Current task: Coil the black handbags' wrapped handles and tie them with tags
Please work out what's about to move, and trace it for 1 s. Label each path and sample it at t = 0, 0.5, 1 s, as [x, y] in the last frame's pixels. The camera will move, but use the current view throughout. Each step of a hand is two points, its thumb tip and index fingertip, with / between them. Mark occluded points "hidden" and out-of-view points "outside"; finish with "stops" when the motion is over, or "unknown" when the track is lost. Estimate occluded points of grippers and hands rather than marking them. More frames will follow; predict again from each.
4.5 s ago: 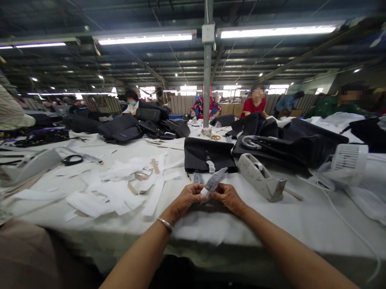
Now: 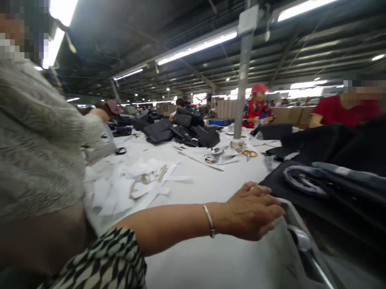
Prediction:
left hand: [272, 230]/[282, 217] [117, 286]/[138, 246] [147, 206]/[152, 194]

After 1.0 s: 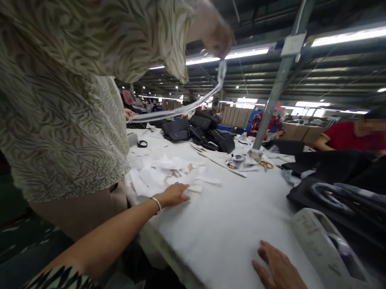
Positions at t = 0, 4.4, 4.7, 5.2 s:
black handbag with wrapped handles: hidden [260, 101] [286, 114] [290, 125]
left hand: [189, 199]/[190, 189] [257, 85]/[254, 86] [272, 93]/[269, 95] [297, 90]/[294, 94]
right hand: [258, 265]/[261, 251] [262, 169]/[281, 159] [254, 134]/[273, 135] [289, 141]/[293, 142]

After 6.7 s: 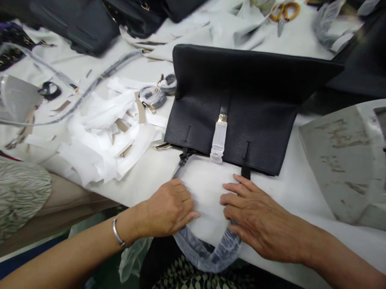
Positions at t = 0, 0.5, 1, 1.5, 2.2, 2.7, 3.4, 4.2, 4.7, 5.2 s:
black handbag with wrapped handles: [232, 111] [234, 158] [220, 157] [216, 134] [205, 140] [208, 143] [218, 153] [220, 127] [230, 141] [220, 128]
left hand: [196, 214]/[184, 213] [218, 266]/[203, 238] [202, 257]/[195, 245] [218, 260]/[213, 260] [227, 259]/[218, 253] [212, 263]/[213, 257] [198, 249]/[195, 247] unknown
right hand: [232, 228]/[229, 225] [226, 236]/[230, 233] [239, 194]/[242, 194] [243, 163]/[227, 163] [183, 156]/[181, 153] [245, 157]/[223, 149] [272, 191]/[249, 177] [246, 178]/[244, 176] [276, 181]/[275, 161] [263, 127]/[267, 131]

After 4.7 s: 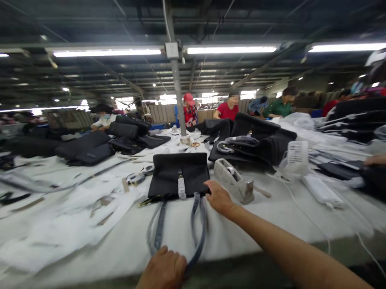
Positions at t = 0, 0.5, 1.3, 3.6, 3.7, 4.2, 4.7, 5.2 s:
black handbag with wrapped handles: [180, 175] [177, 174] [174, 157] hidden [179, 162] [182, 165] [180, 166] [179, 167]
coiled plastic-wrapped strap: [148, 170] [148, 170] [148, 170] [148, 152] [158, 158] [185, 197] [183, 197] [181, 209]
left hand: [184, 271]/[178, 276] [179, 256]/[174, 274] [183, 225]/[177, 224] [150, 159]/[147, 161] [159, 167]/[154, 166] [180, 205]/[181, 195] [178, 209]/[184, 202] [182, 214]/[184, 213]
right hand: [208, 193]/[203, 185] [196, 176]/[199, 177] [192, 156]/[196, 149] unknown

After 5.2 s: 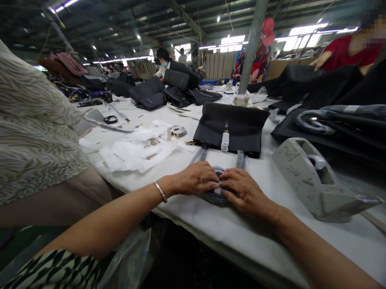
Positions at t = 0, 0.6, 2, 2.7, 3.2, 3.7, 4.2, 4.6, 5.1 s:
coiled plastic-wrapped strap: [218, 180] [215, 176] [219, 179] [216, 172] [216, 172] [216, 172] [215, 167] stops
left hand: [218, 186]/[220, 185] [203, 189]/[202, 185] [204, 194]/[207, 192] [202, 190]/[204, 192] [200, 189]/[200, 192] [195, 184]/[197, 186] [196, 188]/[195, 184] [191, 182]/[189, 182] [185, 173]/[190, 170]
right hand: [225, 191]/[219, 188] [223, 189]/[220, 182] [239, 197]/[234, 196] [233, 199]/[238, 202] [237, 194]/[240, 196] [233, 190]/[232, 192] [230, 183]/[224, 176] [228, 181]/[224, 174] [221, 177]/[217, 172]

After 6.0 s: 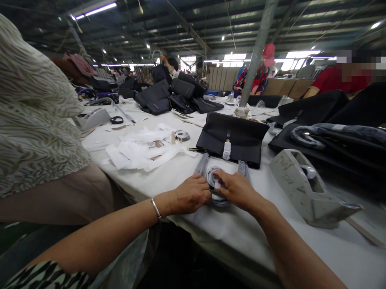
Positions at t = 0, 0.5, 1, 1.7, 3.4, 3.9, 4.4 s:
black handbag with wrapped handles: [232, 140] [229, 139] [230, 137] [224, 137] [229, 139] [231, 139] [227, 139]
coiled plastic-wrapped strap: [216, 179] [213, 189] [218, 190] [213, 193] [223, 189] [229, 191] [225, 193]
left hand: [210, 200]/[207, 199] [212, 210]/[214, 193] [221, 210]/[219, 195] [219, 212]/[218, 199] unknown
right hand: [219, 187]/[212, 176] [219, 196]/[212, 185] [245, 169]/[246, 168] unknown

